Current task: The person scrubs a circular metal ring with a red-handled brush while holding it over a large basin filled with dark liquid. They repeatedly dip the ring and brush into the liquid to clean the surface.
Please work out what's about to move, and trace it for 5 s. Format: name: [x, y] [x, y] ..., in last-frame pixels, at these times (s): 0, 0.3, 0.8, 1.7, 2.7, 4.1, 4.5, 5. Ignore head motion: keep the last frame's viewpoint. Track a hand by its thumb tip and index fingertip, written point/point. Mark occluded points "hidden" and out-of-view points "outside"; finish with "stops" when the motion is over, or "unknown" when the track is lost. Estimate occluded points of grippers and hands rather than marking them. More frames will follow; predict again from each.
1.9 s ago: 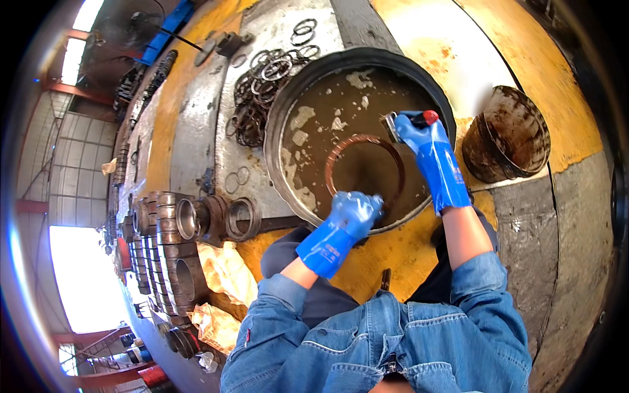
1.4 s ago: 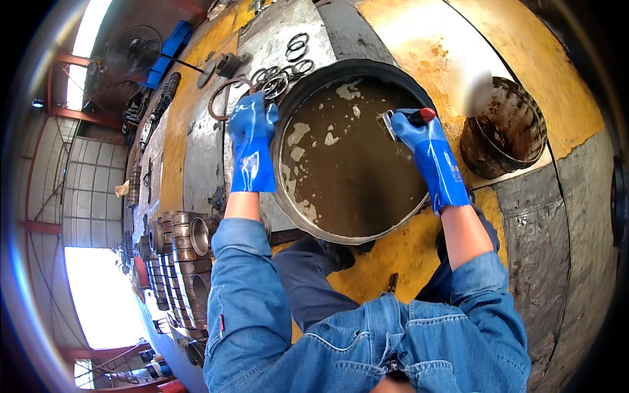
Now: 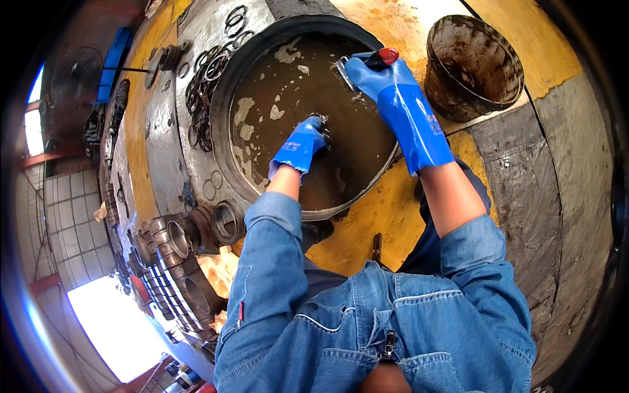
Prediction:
red-handled brush: [366, 64] [346, 85] [302, 133] [301, 131] [300, 175] [328, 134] [335, 138] [317, 141]
dark steel ring: hidden [308, 125] [291, 158] [296, 143] [301, 140] [280, 151] [290, 150] [293, 149]
left hand: [327, 135]/[324, 122] [293, 128]/[283, 125] [274, 158]/[274, 149] [295, 157]/[290, 148] [277, 138]/[296, 136] [245, 149]/[256, 146] [269, 142]/[275, 144] [278, 137]/[289, 142]
right hand: [352, 66]/[355, 70] [338, 90]/[346, 97] [283, 138]/[293, 145] [288, 132]/[300, 133] [300, 170]/[285, 160] [319, 131]/[318, 133] [324, 141]/[332, 143] [313, 144]/[320, 139]

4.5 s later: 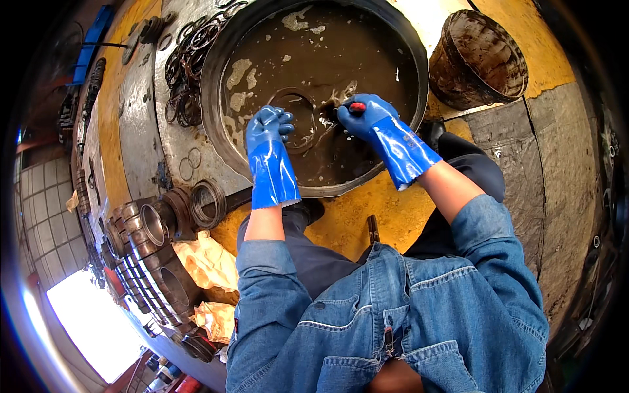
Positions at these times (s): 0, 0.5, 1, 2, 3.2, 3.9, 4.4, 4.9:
red-handled brush: [346, 110] [325, 111] [323, 117] [326, 120] [325, 119] [331, 107] [343, 102] [336, 110]
dark steel ring: [292, 121] [299, 119] [305, 116] [298, 114] [296, 111] [297, 109] [268, 103] [301, 112]
left hand: [269, 111]/[275, 113] [284, 104]/[293, 111] [280, 111]/[287, 112] [273, 111]/[280, 107] [273, 108]/[279, 108] [270, 109]/[279, 109] [228, 118]/[245, 108] [293, 110]/[274, 94]
right hand: [336, 111]/[341, 115] [322, 115]/[327, 110] [316, 122]/[312, 123] [321, 124]/[318, 126] [318, 121]/[322, 131] [321, 113]/[327, 116] [321, 103]/[333, 113] [338, 115]/[339, 110]

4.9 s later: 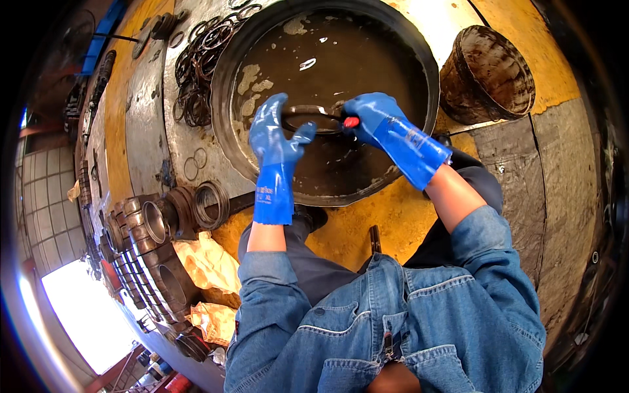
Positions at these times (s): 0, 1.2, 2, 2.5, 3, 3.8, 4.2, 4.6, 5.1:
red-handled brush: [347, 120] [330, 129] [325, 138] [328, 127] [325, 128] [330, 127] [350, 110] [332, 129] [366, 94]
dark steel ring: [312, 120] [302, 119] [308, 123] [309, 121] [310, 120] [309, 117] [286, 124] [288, 119] [301, 126]
left hand: [304, 118]/[286, 100] [281, 112]/[286, 111] [291, 112]/[296, 113] [285, 114]/[291, 114] [292, 112]/[296, 112] [280, 114]/[286, 111] [253, 121]/[264, 116] [259, 127]/[268, 116] [265, 124]/[277, 118]
right hand: [349, 125]/[349, 120] [324, 124]/[325, 133] [324, 124]/[318, 111] [322, 126]/[316, 137] [326, 124]/[324, 113] [326, 138]/[320, 136] [341, 110]/[342, 108] [324, 125]/[322, 132] [363, 85]/[354, 90]

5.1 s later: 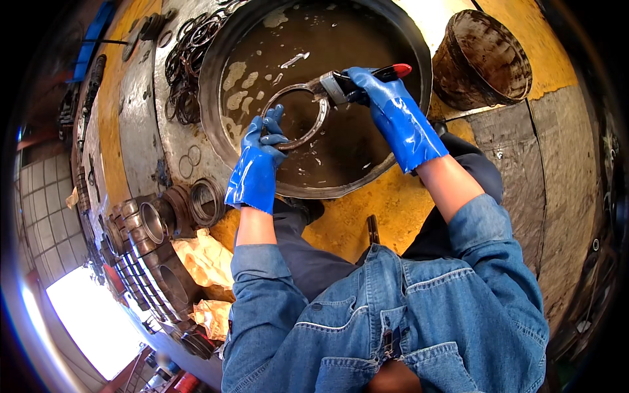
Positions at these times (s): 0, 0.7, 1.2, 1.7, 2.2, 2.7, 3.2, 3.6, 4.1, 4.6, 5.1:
red-handled brush: [359, 82] [347, 102] [326, 133] [308, 132] [348, 102] [340, 91] [338, 115] [331, 94] [331, 131] [335, 110] [345, 108]
dark steel ring: [294, 117] [316, 126] [304, 120] [305, 104] [290, 115] [293, 115] [289, 116] [297, 116] [294, 114] [299, 113] [284, 100]
left hand: [257, 116]/[269, 110] [276, 105]/[288, 108] [283, 116]/[293, 114] [290, 115]/[293, 106] [278, 112]/[280, 106] [275, 110]/[280, 102] [272, 109]/[277, 104] [281, 107]/[287, 102] [277, 105]/[283, 101] [288, 105]/[293, 102] [246, 105]/[260, 94]
right hand: [356, 73]/[346, 78] [329, 102]/[333, 107] [320, 128]/[325, 122] [298, 126]/[293, 115] [343, 100]/[344, 109] [328, 93]/[327, 95] [331, 118]/[337, 124] [320, 96]/[315, 87] [322, 129]/[328, 139] [322, 117]/[326, 120] [325, 104]/[336, 112]

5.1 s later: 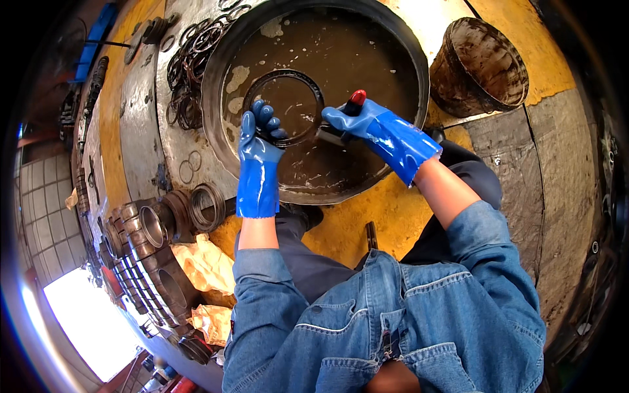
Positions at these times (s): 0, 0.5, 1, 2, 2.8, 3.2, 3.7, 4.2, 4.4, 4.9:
red-handled brush: [344, 116] [335, 129] [312, 119] [343, 109] [335, 124] [335, 116] [349, 110] [339, 125] [357, 100] [331, 99]
dark steel ring: [284, 108] [320, 129] [297, 137] [288, 125] [292, 122] [300, 120] [288, 107] [318, 129] [300, 132] [292, 128]
left hand: [248, 113]/[261, 102] [317, 138]/[315, 115] [282, 124]/[282, 116] [270, 116]/[273, 110] [280, 113]/[282, 107] [291, 112]/[293, 107] [259, 111]/[266, 98] [312, 133]/[310, 118] [291, 121]/[292, 115] [299, 127]/[298, 116]
right hand: [324, 112]/[335, 121] [346, 128]/[342, 125] [305, 117]/[301, 110] [335, 110]/[339, 113] [321, 126]/[323, 130] [324, 122]/[328, 123] [328, 114]/[342, 121] [344, 130]/[342, 121] [347, 110]/[350, 106] [319, 95]/[321, 106]

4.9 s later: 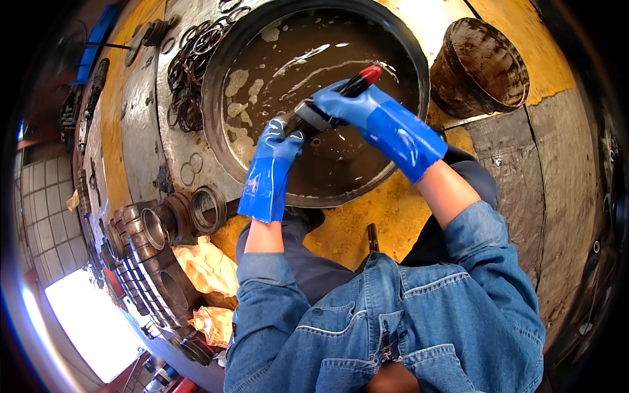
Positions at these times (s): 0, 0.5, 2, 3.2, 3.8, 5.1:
red-handled brush: [332, 101] [358, 106] [342, 99] [333, 128] [340, 115] [333, 137]
dark steel ring: [293, 131] [295, 130] [301, 123] [301, 118] [300, 122] [288, 121]
left hand: [301, 130]/[299, 118] [277, 121]/[281, 114] [282, 116]/[287, 108] [284, 112]/[285, 105] [285, 118]/[273, 101] [276, 115]/[278, 108]
right hand: [320, 97]/[322, 109] [349, 106]/[354, 113] [330, 103]/[327, 99] [325, 126]/[322, 130] [333, 126]/[339, 122] [327, 130]/[334, 140]

